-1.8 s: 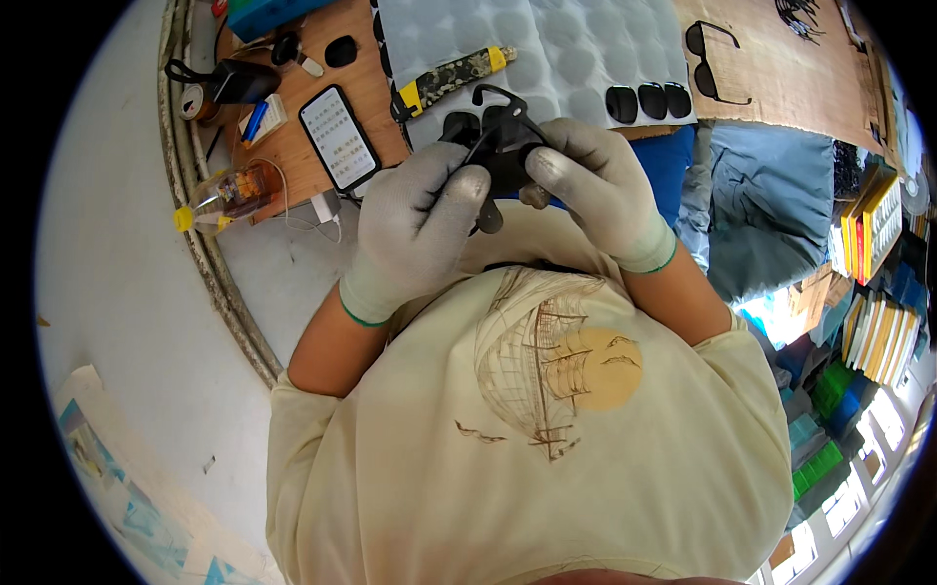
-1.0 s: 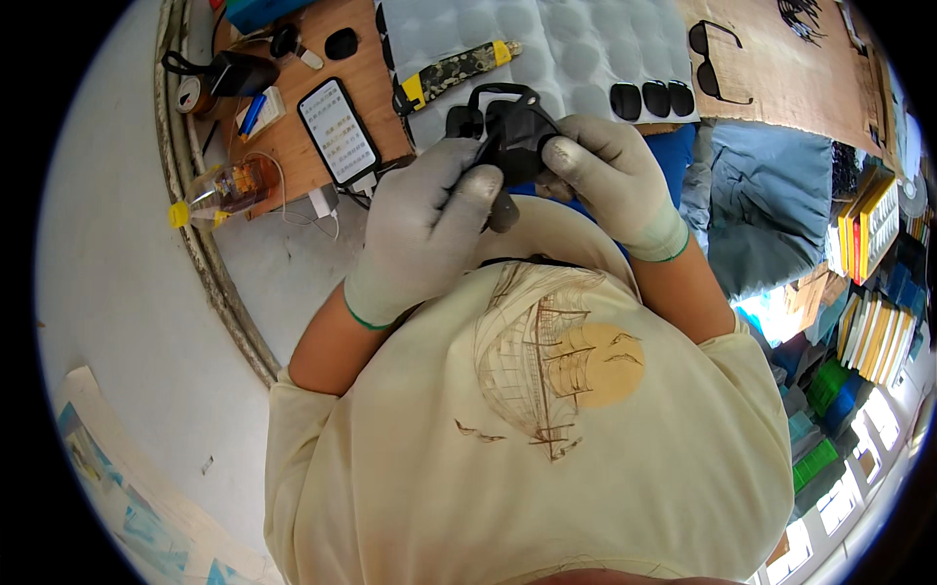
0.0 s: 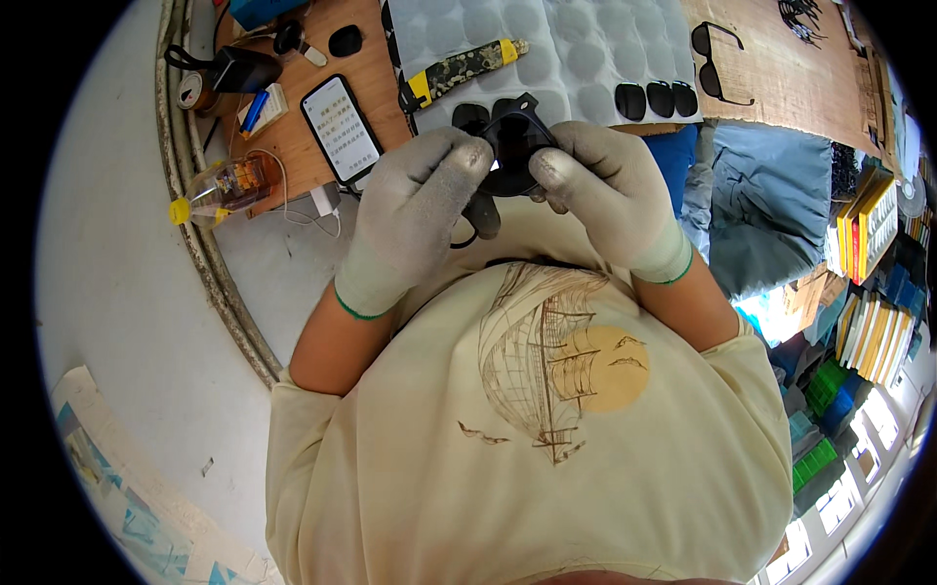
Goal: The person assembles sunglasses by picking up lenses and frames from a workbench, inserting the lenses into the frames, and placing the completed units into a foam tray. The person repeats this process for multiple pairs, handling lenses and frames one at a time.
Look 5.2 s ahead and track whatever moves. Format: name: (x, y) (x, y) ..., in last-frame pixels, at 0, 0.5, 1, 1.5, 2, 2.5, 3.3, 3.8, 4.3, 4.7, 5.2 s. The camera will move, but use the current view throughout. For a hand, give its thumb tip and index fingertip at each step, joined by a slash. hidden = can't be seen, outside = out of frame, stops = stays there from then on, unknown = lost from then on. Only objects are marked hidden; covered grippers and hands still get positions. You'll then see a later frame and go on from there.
black sunglasses frame: (493, 135) (490, 141) (483, 148) (470, 145) (571, 135) (609, 214) (733, 116) (624, 106) (583, 146) (580, 146) (575, 154)
dark sunglass lens: (515, 152) (522, 152) (517, 153) (510, 133) (601, 128) (621, 210) (707, 136) (608, 186) (578, 216) (575, 219) (572, 222)
dark sunglass lens: (630, 101) (630, 101) (630, 101) (630, 101) (630, 101) (630, 101) (619, 91) (598, 125) (569, 163) (567, 161) (557, 174)
left hand: (482, 150)/(494, 174) (487, 177)/(504, 176) (486, 176)/(495, 180) (496, 179)/(482, 157) (566, 181)/(559, 123) (578, 234)/(587, 192) (626, 107)/(602, 84) (576, 124)/(570, 101) (545, 153)/(554, 134) (544, 164)/(553, 155) (538, 176)/(548, 156)
right hand: (539, 164)/(538, 187) (551, 138)/(538, 174) (539, 181)/(538, 194) (527, 175)/(537, 177) (592, 164)/(603, 175) (626, 224)/(629, 180) (703, 156)/(735, 99) (604, 161)/(596, 131) (582, 187)/(553, 179) (590, 180)/(558, 174) (579, 187)/(551, 187)

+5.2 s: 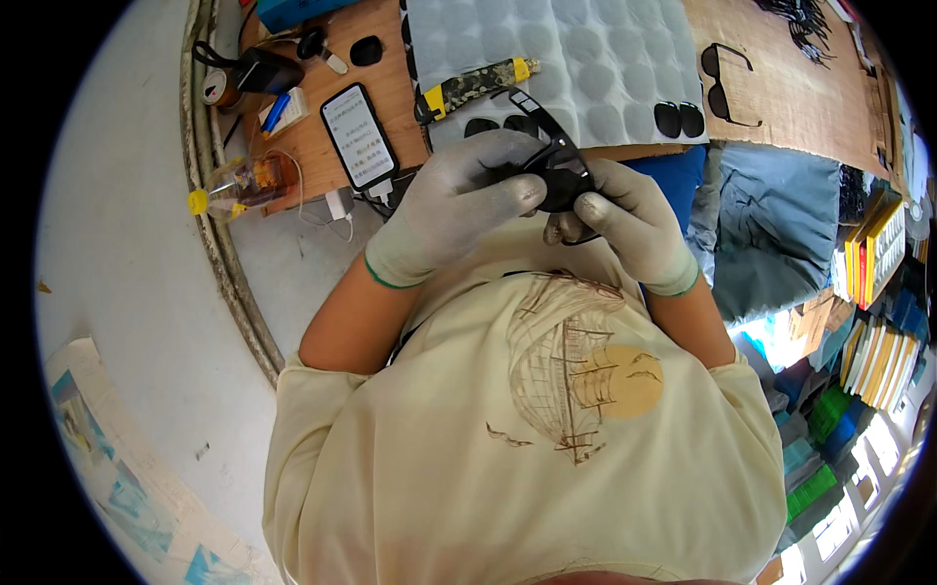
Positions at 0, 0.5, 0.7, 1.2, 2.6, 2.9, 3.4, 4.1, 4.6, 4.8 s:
black sunglasses frame: (577, 168) (562, 176) (563, 171) (555, 173) (561, 155) (594, 126) (597, 139) (532, 172) (719, 63) (702, 79)
dark sunglass lens: (558, 187) (549, 193) (549, 183) (542, 173) (548, 165) (570, 121) (564, 125) (508, 147) (723, 57) (704, 66)
left hand: (539, 188)/(551, 170) (520, 193)/(538, 167) (523, 192)/(538, 169) (537, 171)/(553, 175) (530, 172)/(534, 161) (543, 144)/(553, 125) (544, 163)/(533, 154) (489, 188)/(487, 169) (526, 94)/(530, 77) outside
right hand: (580, 201)/(554, 200) (571, 210)/(536, 196) (573, 205)/(543, 199) (565, 201)/(552, 200) (561, 196)/(551, 202) (577, 160)/(559, 156) (562, 173)/(578, 158) (547, 231)/(518, 186) (710, 76)/(728, 76) (697, 83)/(711, 84)

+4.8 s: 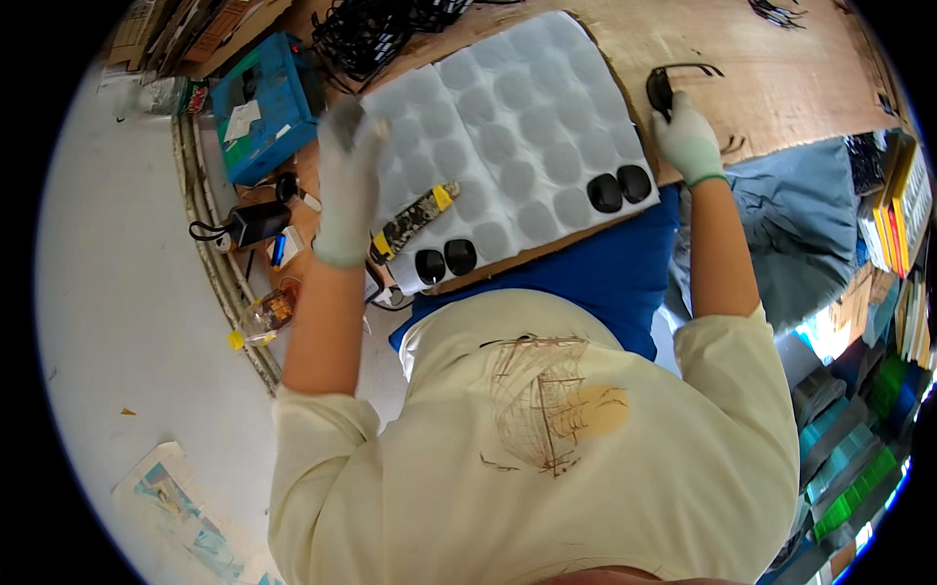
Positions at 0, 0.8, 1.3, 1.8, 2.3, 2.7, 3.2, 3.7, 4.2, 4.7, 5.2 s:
black sunglasses frame: (663, 102) (667, 137) (673, 135) (661, 120) stops
dark sunglass lens: (660, 88) (662, 118) (664, 114) (649, 97) stops
black sunglasses frame: hidden (350, 27) (341, 55) (330, 70) (348, 311) (426, 361) (435, 302) (465, 287) (455, 318) (441, 318) (460, 335)
dark sunglass lens: (460, 256) (460, 256) (460, 256) (460, 256) (460, 256) (467, 265) (498, 267) (474, 303) (454, 341) (440, 340) (465, 362)
left hand: (375, 120)/(355, 101) (370, 31)/(337, 25) (339, 48)/(304, 54) (320, 49)/(322, 54) (372, 346)/(374, 322) (430, 388)/(434, 369) (439, 328)/(442, 312) (469, 313)/(476, 290) (456, 350)/(467, 328) (437, 351)/(449, 324) (459, 369)/(483, 349)
right hand: (657, 111)/(675, 104) (657, 135)/(675, 130) (678, 122)/(697, 104) (659, 137)/(670, 124) (480, 265)/(479, 233) (481, 261)/(491, 239) (516, 269)/(523, 257) (503, 293)/(503, 258) (491, 316)/(482, 311) (469, 318)/(485, 329) (503, 343)/(503, 355)

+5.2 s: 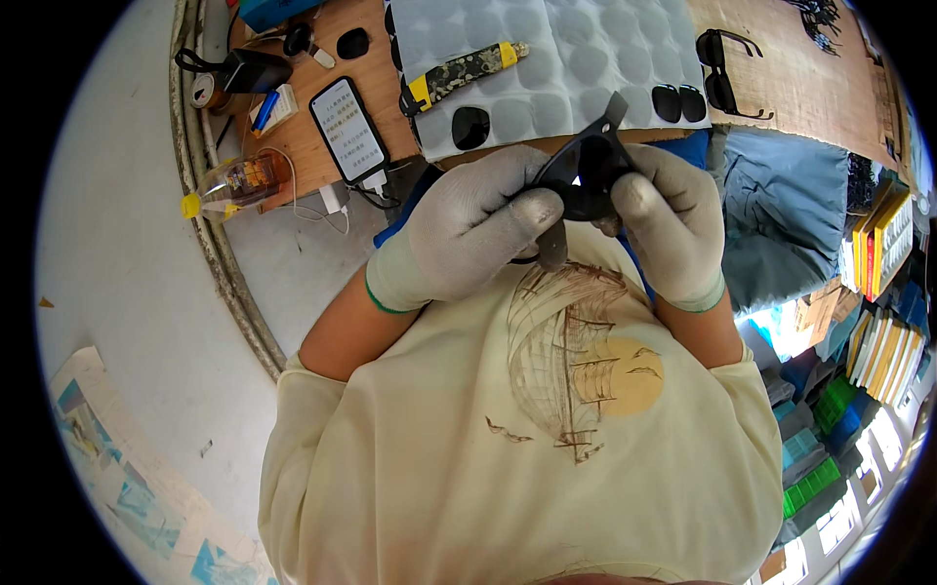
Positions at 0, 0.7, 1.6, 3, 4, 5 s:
black sunglasses frame: (553, 165) (529, 153) (669, 225) (600, 162) (573, 155) (598, 162)
dark sunglass lens: (587, 178) (555, 153) (665, 223) (586, 217) hidden hidden
dark sunglass lens: (666, 102) (666, 102) (666, 102) (583, 173) (555, 162) (586, 176)
left hand: (553, 203)/(567, 197) (542, 198)/(540, 137) (690, 164)/(682, 131) (556, 169)/(569, 149) (539, 170)/(549, 165) (554, 195)/(573, 177)
right hand: (619, 176)/(598, 203) (570, 195)/(579, 183) (680, 244)/(692, 236) (599, 196)/(563, 183) (582, 179)/(567, 180) (605, 190)/(572, 173)

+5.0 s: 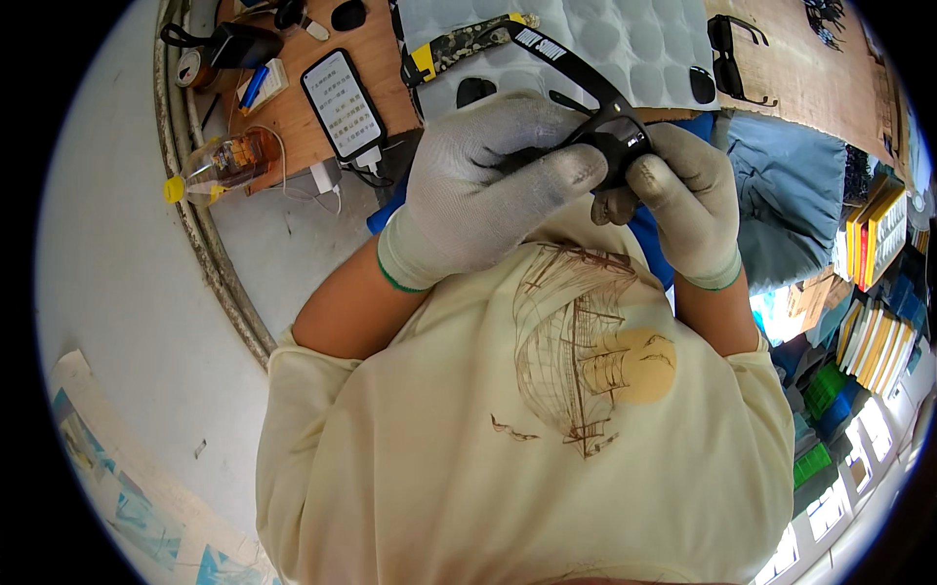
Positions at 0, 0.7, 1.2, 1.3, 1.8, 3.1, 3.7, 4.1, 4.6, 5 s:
black sunglasses frame: (627, 135) (640, 99) (618, 97) (627, 91) (750, 54) (734, 52) stops
dark sunglass lens: (612, 149) (619, 95) (597, 68) (605, 65) (753, 42) (730, 31) stops
black sunglasses frame: hidden hidden hidden hidden hidden outside (381, 100) (472, 79) (544, 136) (532, 146)
dark sunglass lens: (476, 92) (476, 92) (476, 92) (476, 92) (476, 92) (476, 92) (477, 104) (544, 98) (591, 146) (575, 153)
left hand: (587, 165)/(602, 148) (587, 130)/(580, 119) (597, 99)/(579, 91) (609, 105)/(598, 93) (592, 50)/(594, 31) outside (399, 114)/(418, 91) (475, 131)/(486, 108) (565, 190)/(561, 157) (541, 186)/(547, 165)
right hand: (632, 164)/(595, 145) (621, 138)/(607, 126) (618, 116)/(627, 125) (623, 117)/(630, 117) (735, 56)/(757, 65) (743, 58)/(756, 54) (474, 123)/(484, 99) (548, 114)/(555, 75) (630, 143)/(597, 142) (604, 153)/(568, 143)

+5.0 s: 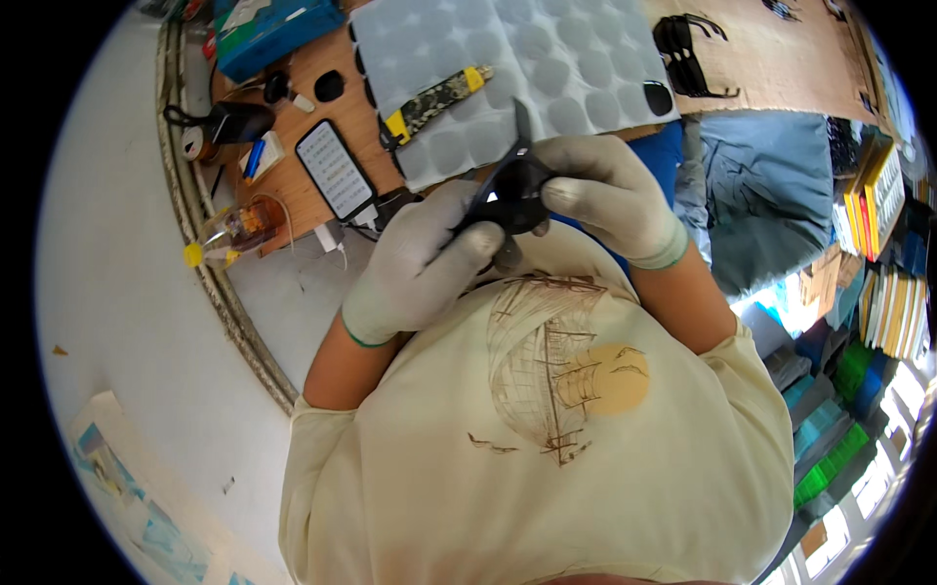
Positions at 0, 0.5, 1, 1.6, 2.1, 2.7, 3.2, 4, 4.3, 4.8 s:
black sunglasses frame: (483, 197) (464, 185) (471, 199) (481, 188) (471, 202) (532, 206) (766, 154) (652, 146) (527, 177) (520, 180)
dark sunglass lens: (515, 199) (485, 186) (495, 199) (502, 184) (496, 185) (574, 174) (768, 157) (659, 172) (546, 214) (515, 243)
dark sunglass lens: (657, 98) (657, 98) (657, 98) (657, 98) (657, 98) (657, 98) (657, 98) (529, 160) (473, 185) (504, 201)
left hand: (493, 232)/(503, 211) (465, 212)/(479, 207) (471, 222)/(483, 222) (491, 215)/(501, 196) (494, 223)/(477, 171) (534, 222)/(529, 166) (632, 84)/(633, 55) (541, 180)/(540, 138) (475, 207)/(468, 161) (469, 211)/(485, 180)
right hand: (545, 192)/(516, 189) (518, 178)/(506, 186) (523, 190)/(528, 210) (535, 177)/(551, 203) (524, 215)/(536, 189) (579, 192)/(579, 111) (766, 175)/(759, 165) (645, 182)/(646, 114) (529, 206)/(518, 155) (528, 219)/(494, 214)

